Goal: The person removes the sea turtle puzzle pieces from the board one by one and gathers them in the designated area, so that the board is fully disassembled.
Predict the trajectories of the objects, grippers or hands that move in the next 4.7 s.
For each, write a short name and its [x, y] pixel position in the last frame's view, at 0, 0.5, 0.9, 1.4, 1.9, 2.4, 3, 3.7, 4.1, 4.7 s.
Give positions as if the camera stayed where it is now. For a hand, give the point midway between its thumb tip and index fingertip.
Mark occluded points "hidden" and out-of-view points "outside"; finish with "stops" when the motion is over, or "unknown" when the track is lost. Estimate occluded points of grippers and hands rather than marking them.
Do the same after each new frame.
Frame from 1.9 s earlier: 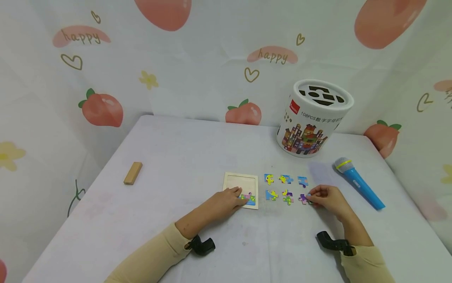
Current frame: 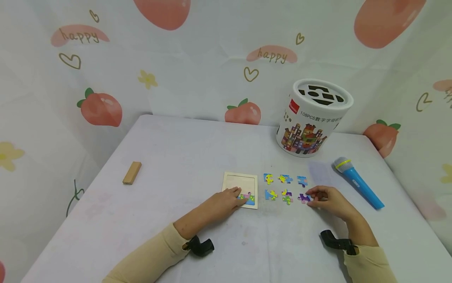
blue corner puzzle piece: hidden [230, 198] [230, 198] [230, 198] [230, 198] [230, 198] [230, 197] [230, 197] [230, 195] [240, 194]
left hand: [242, 206] [238, 204] [233, 199] [229, 195] stops
right hand: [306, 200] [295, 193] [276, 190] [258, 191] [237, 191] [228, 194] [228, 195] [227, 193] [228, 191] [237, 192]

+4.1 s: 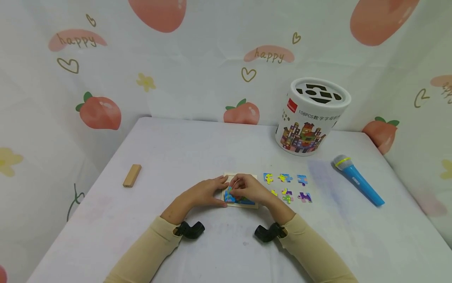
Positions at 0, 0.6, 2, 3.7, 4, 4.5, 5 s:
blue corner puzzle piece: [230, 195] [240, 195] [268, 211] [272, 212] stops
right hand: [228, 191] [237, 193] [267, 207] [272, 210] [272, 215] [272, 215] [271, 207]

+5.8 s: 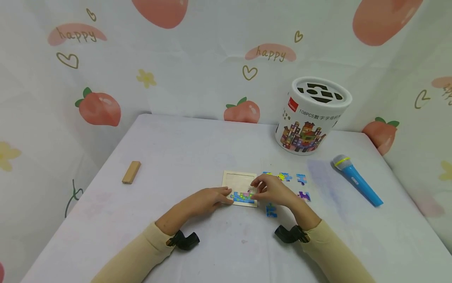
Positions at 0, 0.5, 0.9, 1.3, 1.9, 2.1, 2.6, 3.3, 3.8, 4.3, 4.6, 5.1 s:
blue and green edge puzzle piece: [238, 197] [238, 197] [238, 197] [237, 197] [238, 197] [238, 197] [238, 196] [248, 198] [258, 202] [268, 208] [272, 210] [279, 211]
right hand: [249, 194] [239, 197] [239, 200] [239, 199] [239, 197] [240, 195] [239, 195] [248, 196] [259, 201] [268, 206] [273, 208] [282, 208]

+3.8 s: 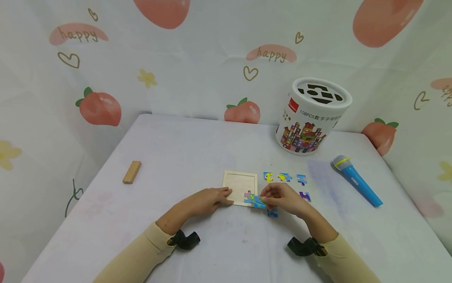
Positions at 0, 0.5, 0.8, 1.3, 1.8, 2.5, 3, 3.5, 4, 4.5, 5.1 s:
blue and green edge puzzle piece: [258, 202] [268, 208] [273, 210] [280, 211] [287, 212] stops
right hand: [260, 201] [269, 206] [274, 208] [282, 208] [288, 208] [290, 210] [291, 211] [291, 215] [292, 215] [287, 201] [264, 194]

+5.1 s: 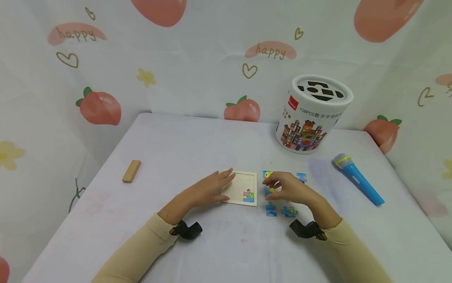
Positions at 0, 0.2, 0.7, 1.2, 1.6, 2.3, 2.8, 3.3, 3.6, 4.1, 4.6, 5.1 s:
pink, green and blue corner puzzle piece: [249, 197] [249, 197] [249, 197] [248, 196] [248, 196] [248, 196] [248, 196] [252, 199] [259, 202] [276, 205] [288, 208] [300, 211]
right hand: [263, 193] [256, 193] [247, 197] [246, 199] [245, 198] [247, 194] [245, 194] [248, 197] [257, 199] [273, 202] [285, 204] [299, 207]

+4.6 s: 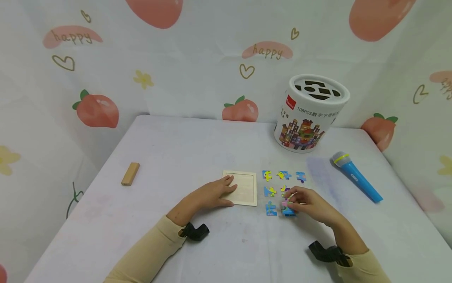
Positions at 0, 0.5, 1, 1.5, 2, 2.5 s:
pink, green and blue corner puzzle piece: [287, 208] [300, 210] [308, 211] [309, 211] [308, 210] hidden
right hand: [285, 203] [298, 206] [307, 206] stops

